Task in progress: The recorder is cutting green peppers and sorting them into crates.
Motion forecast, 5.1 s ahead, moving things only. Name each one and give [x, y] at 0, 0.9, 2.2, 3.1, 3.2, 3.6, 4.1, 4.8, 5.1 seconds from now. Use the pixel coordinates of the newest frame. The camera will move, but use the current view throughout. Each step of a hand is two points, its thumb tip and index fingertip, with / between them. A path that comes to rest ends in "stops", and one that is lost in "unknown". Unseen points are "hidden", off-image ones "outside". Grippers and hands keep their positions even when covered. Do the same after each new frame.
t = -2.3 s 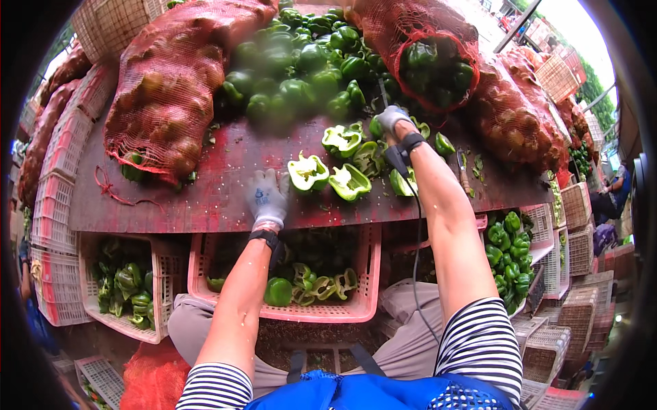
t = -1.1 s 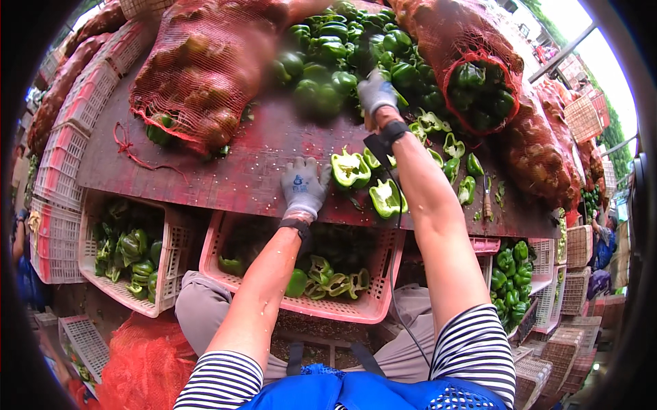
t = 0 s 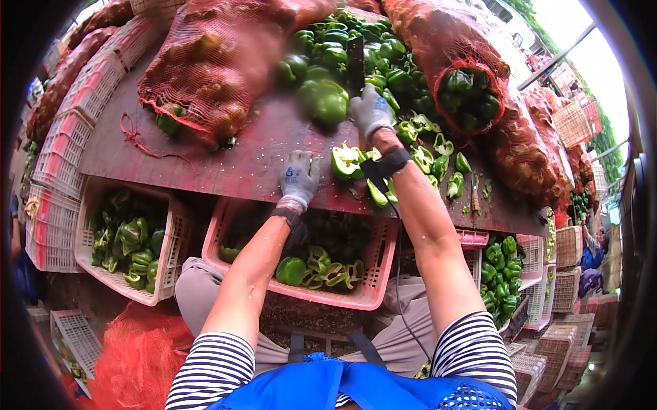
wide knife with wooden handle: [355, 68] [330, 76] [479, 175] [473, 198] [475, 196] [464, 207] stops
green pepper half: hidden hidden [300, 99] [339, 165] [351, 168] [355, 192] [314, 217] [297, 249] [290, 244]
left hand: [316, 157]/[308, 153] [289, 151]/[269, 135] [299, 99]/[286, 82] [320, 158]/[336, 155] [330, 167]/[334, 155] [344, 209]/[326, 176] [310, 234]/[289, 200] [286, 252]/[295, 219] [278, 243]/[287, 210]
right hand: [354, 100]/[360, 94] [328, 101]/[333, 92] [476, 191]/[479, 186] [473, 210]/[475, 206] [469, 200]/[473, 194] [354, 212]/[360, 178] [309, 220]/[321, 198] [304, 249]/[305, 229] [335, 232]/[324, 227]

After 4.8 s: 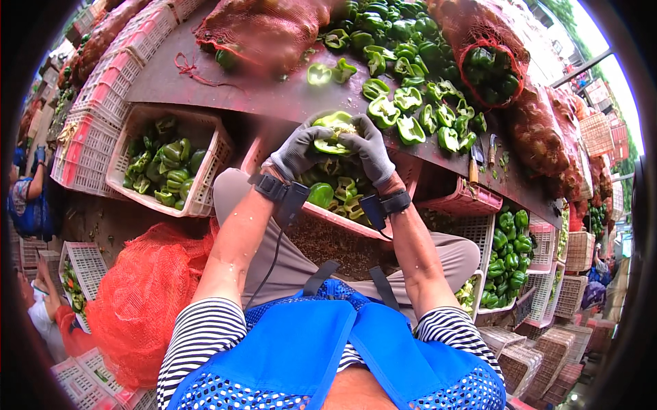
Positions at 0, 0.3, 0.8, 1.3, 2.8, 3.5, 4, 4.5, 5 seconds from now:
green pepper half: [336, 40] [336, 40] [336, 40] [332, 35] [303, 112] hidden hidden hidden hidden
green pepper half: [319, 74] [319, 74] [319, 74] [319, 74] [319, 74] [319, 74] [328, 76] [340, 100] [380, 146]
pale pepper core: hidden [362, 126] [385, 131] [393, 145] [397, 150] [491, 171] hidden hidden hidden
left hand: [327, 128]/[335, 112] [320, 125]/[328, 108] [239, 92]/[229, 71] [341, 42]/[336, 34] [278, 127]/[282, 110] [282, 106]/[280, 92] [330, 78]/[320, 59] [341, 104]/[339, 97] [364, 159]/[357, 141]
right hand: [339, 133]/[341, 121] [366, 120]/[357, 116] [384, 120]/[379, 118] [383, 144]/[381, 141] [389, 127]/[388, 122] [489, 174]/[493, 168] [467, 310]/[474, 307] [427, 171]/[430, 161] [371, 153]/[374, 141]

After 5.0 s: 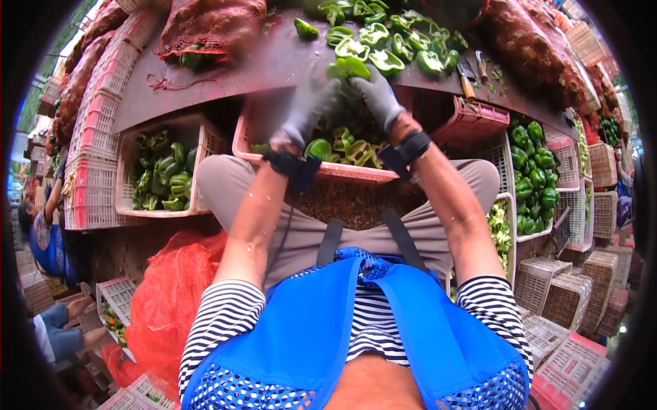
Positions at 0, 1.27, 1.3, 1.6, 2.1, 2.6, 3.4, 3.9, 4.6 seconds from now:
green pepper half: [351, 49] [351, 49] [351, 49] [354, 51] [356, 88] [359, 104] [366, 122] [400, 142] [400, 142]
green pepper half: [386, 61] [386, 61] [386, 61] [386, 61] [386, 61] [386, 61] [386, 61] [386, 61] [380, 112]
pale pepper core: hidden hidden hidden hidden hidden hidden [382, 110] [440, 99] hidden
left hand: [334, 84]/[324, 72] [336, 63]/[320, 49] [342, 56]/[326, 43] [346, 46]/[341, 39] [346, 84]/[337, 76] [362, 109]/[347, 97] [357, 114]/[362, 105] [388, 84]/[382, 61] [375, 106]/[394, 99]
right hand: [343, 80]/[345, 69] [372, 99]/[373, 105] [372, 99]/[374, 106] [387, 89]/[384, 86] [371, 97]/[366, 72] [367, 120]/[360, 82] [375, 111]/[362, 89] [450, 83]/[439, 83] [403, 98]/[400, 96]

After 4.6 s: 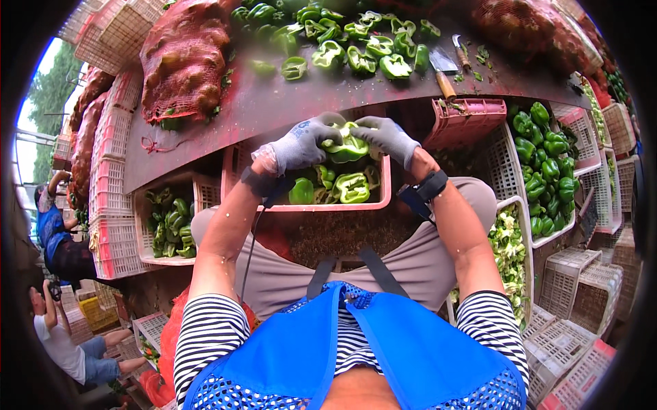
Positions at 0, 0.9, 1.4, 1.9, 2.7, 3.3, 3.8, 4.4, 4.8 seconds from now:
green pepper half: [346, 142] [347, 144] [326, 162] [352, 188] stops
green pepper half: [328, 55] [328, 55] [328, 55] [328, 55] [328, 55] [328, 55] [324, 51] [339, 89] [313, 124]
pale pepper core: hidden hidden [316, 161] [358, 141] [355, 133] hidden hidden hidden hidden
left hand: [315, 153]/[334, 140] [337, 157]/[336, 132] [309, 183]/[320, 163] [314, 137]/[316, 125] [314, 146]/[312, 145] [315, 94]/[306, 81] [318, 61]/[311, 53] [326, 115]/[323, 109] [284, 126]/[302, 116]
right hand: [348, 133]/[350, 128] [339, 162]/[347, 154] [321, 167]/[310, 161] [352, 153]/[344, 133] [353, 141]/[365, 134] [508, 242]/[523, 235] [503, 173]/[507, 164] [334, 87]/[346, 84] [309, 120]/[321, 87]

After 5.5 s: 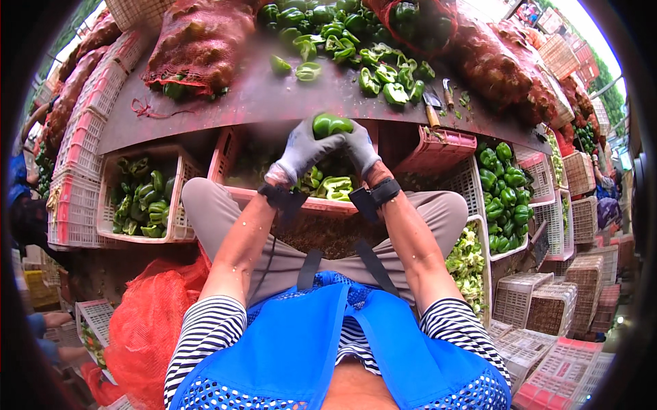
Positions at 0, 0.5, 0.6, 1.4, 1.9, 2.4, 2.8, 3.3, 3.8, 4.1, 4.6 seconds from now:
green pepper half: [332, 126] [323, 130] [322, 136] hidden hidden hidden hidden hidden hidden hidden hidden
green pepper half: [370, 81] [370, 81] [370, 81] [370, 81] [372, 80] [360, 84] [353, 102] [342, 131] hidden hidden hidden
green pepper half: [395, 94] [395, 94] [395, 94] [395, 94] [395, 94] [395, 94] [395, 94] [395, 94] [395, 94] [396, 95] [381, 107]
left hand: [334, 138]/[320, 112] [315, 129]/[323, 125] [314, 133]/[324, 131] [305, 146]/[294, 134] [368, 75]/[361, 61] [361, 89]/[353, 77] [350, 111]/[343, 97] [340, 132]/[334, 125] [341, 137]/[337, 116] [401, 93]/[403, 79] [395, 102]/[388, 90]
right hand: [325, 129]/[324, 124] [320, 139]/[328, 136] [316, 147]/[325, 142] [475, 228]/[484, 222] [466, 182]/[469, 176] [373, 92]/[370, 96] [353, 106]/[356, 88] [344, 138]/[345, 104] [382, 138]/[373, 130] [402, 116]/[396, 118] [407, 116]/[405, 116]

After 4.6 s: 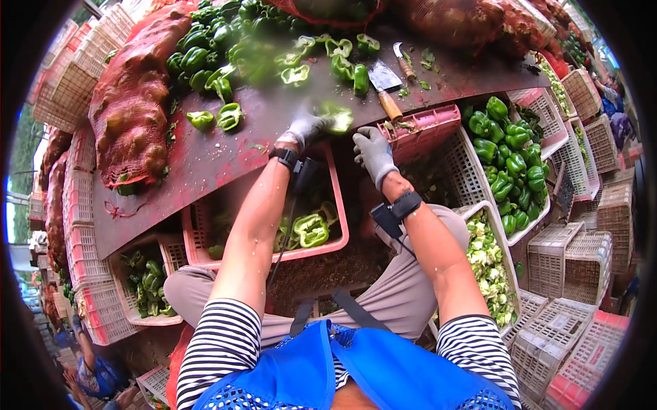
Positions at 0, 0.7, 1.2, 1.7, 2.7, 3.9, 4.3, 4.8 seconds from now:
green pepper half: [335, 119] [310, 158] [309, 169] hidden hidden hidden hidden hidden
green pepper half: [295, 75] [295, 75] [295, 75] [295, 75] [322, 141] [297, 181] [291, 204] hidden
pale pepper core: hidden hidden hidden [350, 171] [335, 169] hidden hidden [376, 146]
left hand: [340, 116]/[329, 102] [305, 172]/[294, 159] [306, 185]/[301, 172] [305, 174]/[288, 149] [313, 158]/[309, 156] [297, 182]/[290, 171] [286, 194]/[289, 185] [317, 174]/[304, 147]
right hand: [358, 133]/[358, 130] [303, 173]/[321, 158] [311, 180]/[316, 161] [340, 154]/[328, 155] [322, 144]/[329, 145] [298, 183]/[307, 174] [298, 207]/[308, 199] [372, 158]/[379, 147]

